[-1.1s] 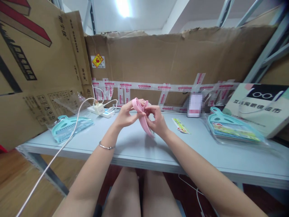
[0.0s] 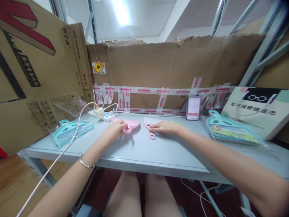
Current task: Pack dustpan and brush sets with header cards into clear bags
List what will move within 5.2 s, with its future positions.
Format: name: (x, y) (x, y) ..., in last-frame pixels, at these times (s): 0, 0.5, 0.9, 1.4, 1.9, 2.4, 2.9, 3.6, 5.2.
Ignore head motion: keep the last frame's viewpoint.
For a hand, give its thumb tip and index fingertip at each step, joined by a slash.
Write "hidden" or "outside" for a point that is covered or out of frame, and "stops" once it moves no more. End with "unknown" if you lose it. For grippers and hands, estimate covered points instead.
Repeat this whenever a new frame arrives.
pink brush with white bristles: (151, 126) (152, 125) (155, 126) (156, 125) (158, 125) (158, 126) stops
yellow-green header card: (176, 122) (176, 122) (178, 128) (180, 128) stops
teal dustpan: (226, 126) (226, 126) (226, 126) (226, 126) (226, 126) (225, 124) (196, 107) (153, 109) (146, 108)
teal brush with blue bristles: (228, 127) (228, 127) (228, 127) (228, 127) (228, 127) (228, 125) (199, 108) (154, 111) (148, 110)
yellow-green header card: (232, 133) (232, 133) (232, 133) (232, 133) (232, 133) (232, 129) (199, 112) (157, 117) (185, 126)
clear plastic bag: (233, 133) (233, 133) (233, 133) (233, 133) (233, 133) (233, 131) (201, 112) (157, 116) (152, 115)
left hand: (121, 130)/(127, 130) (124, 127)/(127, 130) (130, 123)/(135, 119) (158, 137)/(160, 136) (158, 132)/(161, 132) (155, 130)/(159, 132) (154, 114)/(155, 118) (139, 104)/(142, 106) (133, 105)/(136, 107)
right hand: (157, 130)/(149, 132) (158, 130)/(151, 131) (182, 123)/(176, 120) (183, 124)/(180, 123) (255, 133)/(255, 135) (259, 128)/(260, 132) (221, 111)/(224, 115) (169, 115)/(168, 120) (186, 118)/(190, 119)

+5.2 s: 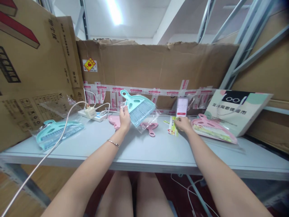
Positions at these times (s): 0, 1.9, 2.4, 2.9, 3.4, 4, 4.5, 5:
teal dustpan: (138, 108) (141, 119) (137, 120) (131, 123) (134, 118) (134, 121) (125, 125) (119, 110)
teal brush with blue bristles: (140, 110) (143, 119) (140, 120) (134, 124) (139, 120) (139, 116) (135, 119) (145, 114)
yellow-green header card: (174, 125) (179, 128) stops
clear plastic bag: (143, 115) hidden (60, 107) stops
right hand: (175, 118)/(178, 118) (150, 120)/(150, 119) (148, 120)/(148, 119) (129, 121)/(132, 116) (134, 113)/(132, 114) (133, 113)/(130, 113) (135, 119)/(134, 119) (151, 119)/(146, 120)

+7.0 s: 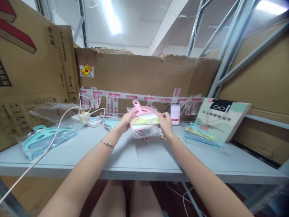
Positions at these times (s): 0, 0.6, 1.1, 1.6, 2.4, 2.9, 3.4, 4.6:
pink dustpan: (144, 115) (137, 113) (136, 113) (123, 109) (133, 112) (130, 120) (131, 120) (127, 130)
pink brush with white bristles: (145, 117) (138, 115) (138, 115) (125, 110) (134, 115) (133, 122) (134, 121) (128, 132)
yellow-green header card: (145, 121) (138, 122) (138, 121) (168, 121) (167, 133) stops
clear plastic bag: (145, 125) (139, 123) (139, 123) (131, 114) (134, 119) (96, 109) (68, 103) (59, 110)
left hand: (136, 110)/(137, 113) (125, 110)/(126, 111) (124, 110)/(126, 111) (113, 109)/(116, 107) (119, 106)/(122, 107) unknown
right hand: (160, 113)/(161, 117) (148, 123)/(152, 122) (149, 120)/(150, 122) (176, 115)/(175, 115) (140, 119)/(142, 119) (141, 122)/(141, 120) (141, 122)/(142, 120) (128, 125)/(131, 124)

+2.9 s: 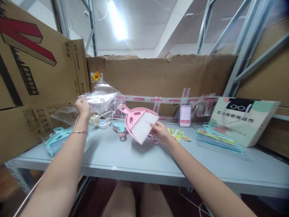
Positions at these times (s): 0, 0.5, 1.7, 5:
pink dustpan: (138, 122) (139, 122) (135, 131) (121, 127)
pink brush with white bristles: (141, 123) (141, 123) (140, 133) hidden
clear plastic bag: (108, 112) (82, 106) (76, 113) (76, 113)
teal dustpan: (215, 137) (215, 137) (215, 137) (141, 124)
teal brush with blue bristles: (218, 139) (218, 139) (218, 139) (142, 127)
yellow-green header card: (216, 137) (216, 137) (216, 137) (145, 120)
clear plastic bag: (219, 143) (219, 143) (219, 143) (146, 132)
right hand: (149, 124)/(149, 122) (149, 124)/(150, 121) (136, 127)/(139, 125) (161, 118)/(164, 122)

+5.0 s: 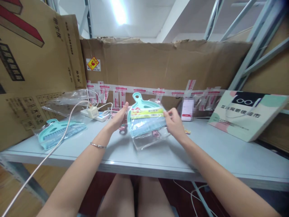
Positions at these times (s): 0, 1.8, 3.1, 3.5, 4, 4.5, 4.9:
teal dustpan: (144, 116) (145, 116) (126, 112) (129, 117) (136, 126) (135, 132) (129, 116)
teal brush with blue bristles: (146, 119) (148, 117) (129, 114) (132, 118) (138, 128) hidden hidden
yellow-green header card: (147, 113) (154, 157) (153, 158) (202, 109) (182, 127) stops
clear plastic bag: (149, 125) (71, 93) (66, 100) stops
left hand: (129, 103)/(136, 110) (39, 79)/(28, 75) (113, 95)/(114, 97) (118, 97)/(119, 99) (125, 103)/(128, 103) (129, 110)/(132, 107) (123, 102)/(121, 98)
right hand: (164, 111)/(167, 116) (151, 119)/(155, 117) (161, 182)/(152, 164) (217, 116)/(216, 108) (175, 122)/(171, 120) (134, 125)/(138, 122) (147, 117)/(151, 118)

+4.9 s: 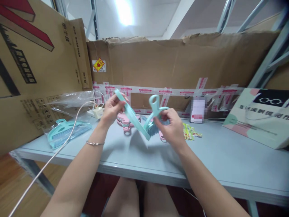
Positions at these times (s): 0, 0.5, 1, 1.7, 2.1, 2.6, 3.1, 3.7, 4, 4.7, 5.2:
teal dustpan: (134, 118) (130, 112) (132, 117) (131, 114) (121, 106) (128, 129) (145, 125) (144, 126) (143, 126) (143, 126) (144, 130)
teal brush with blue bristles: hidden (153, 119) (161, 121) (161, 121) (161, 121) (161, 121) (161, 121) (161, 121) (166, 122) (183, 107) (188, 121)
left hand: (127, 103)/(126, 99) (132, 112)/(127, 111) (130, 108)/(127, 115) (128, 112)/(126, 112) (108, 98)/(105, 100) (118, 96)/(119, 95) (143, 102)/(143, 97) (145, 112)/(144, 115) (145, 112)/(144, 115) (144, 112)/(144, 115) (145, 115)/(147, 116)
right hand: (153, 118)/(158, 120) (163, 119)/(156, 120) (170, 121)/(163, 120) (175, 120)/(172, 121) (175, 119)/(172, 120) (168, 115)/(165, 116) (155, 120)/(156, 119) (163, 114)/(161, 116) (165, 125)/(160, 121) (188, 99)/(183, 102) (183, 100)/(178, 106)

